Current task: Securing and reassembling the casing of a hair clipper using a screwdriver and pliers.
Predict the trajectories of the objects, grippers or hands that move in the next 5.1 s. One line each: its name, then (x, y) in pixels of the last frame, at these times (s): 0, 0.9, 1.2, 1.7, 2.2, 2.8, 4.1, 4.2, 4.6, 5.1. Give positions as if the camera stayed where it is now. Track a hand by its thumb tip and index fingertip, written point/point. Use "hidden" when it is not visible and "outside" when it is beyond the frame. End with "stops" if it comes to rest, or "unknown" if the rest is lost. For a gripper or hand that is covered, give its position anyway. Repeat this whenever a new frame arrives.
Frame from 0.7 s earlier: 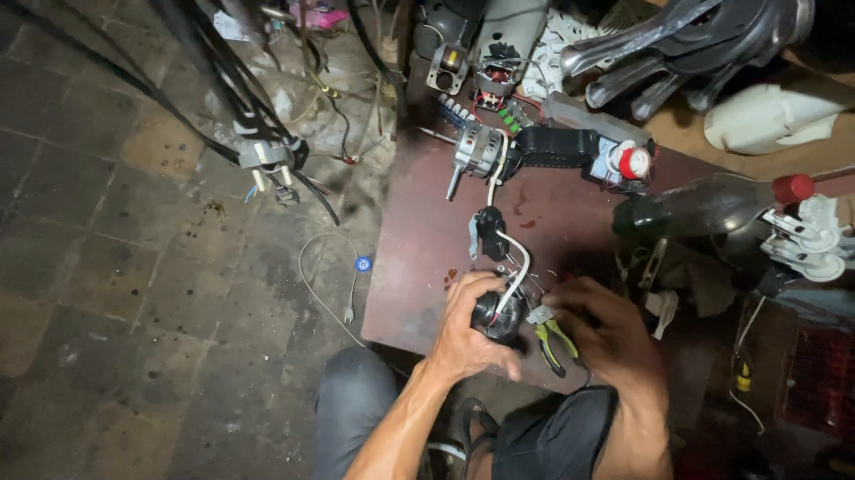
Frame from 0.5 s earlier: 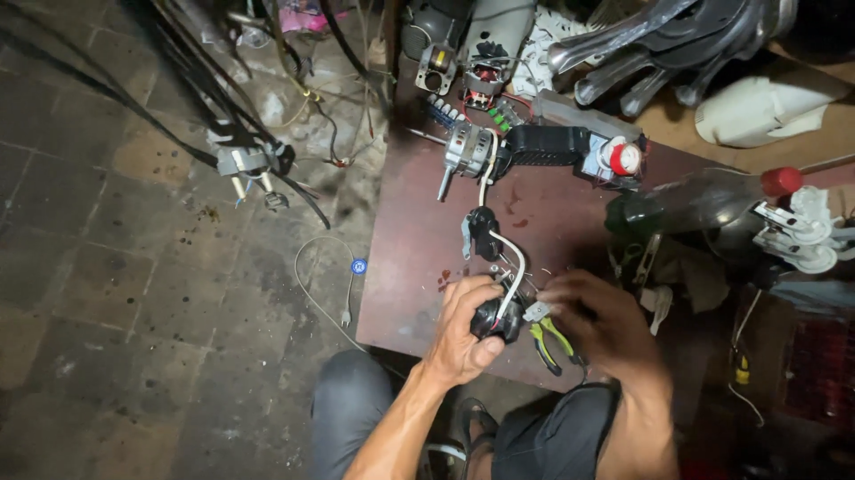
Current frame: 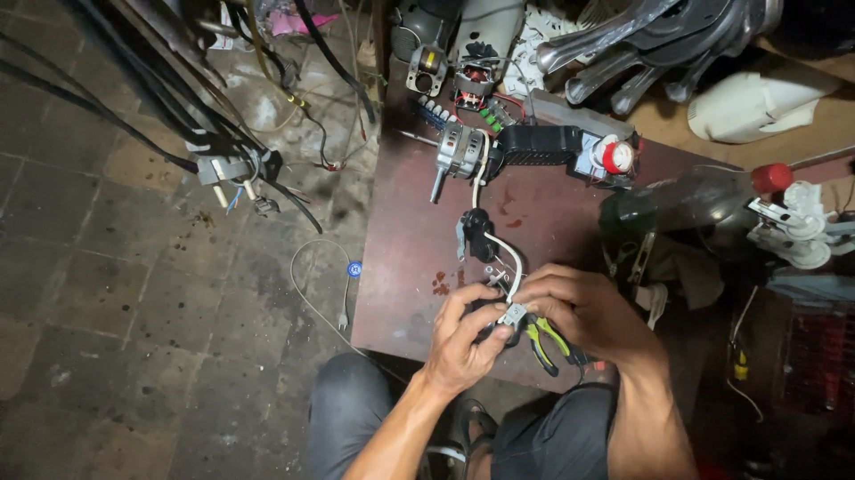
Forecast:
round black plastic casing with white cord: (486, 320) (479, 321) (477, 326) (482, 333) (482, 330) (489, 332) stops
small grey rectangular switch block: (513, 316) (502, 310) (501, 311) (500, 324) (495, 334) hidden hidden hidden hidden hidden
left hand: (506, 328)/(505, 307) (489, 328)/(488, 307) (497, 327)/(486, 310) (491, 344)/(484, 302) (493, 350)/(476, 295) (507, 348)/(480, 290) (515, 362)/(484, 303) (515, 360)/(484, 304) (524, 361)/(486, 305) (515, 364)/(487, 304)
right hand: (524, 301)/(513, 302) (498, 327)/(505, 290) (498, 329)/(500, 298) (497, 347)/(497, 311) (498, 352)/(485, 320) (509, 348)/(489, 317) (501, 365)/(504, 341) (502, 367)/(506, 343) (502, 369)/(507, 346) (508, 367)/(500, 341)

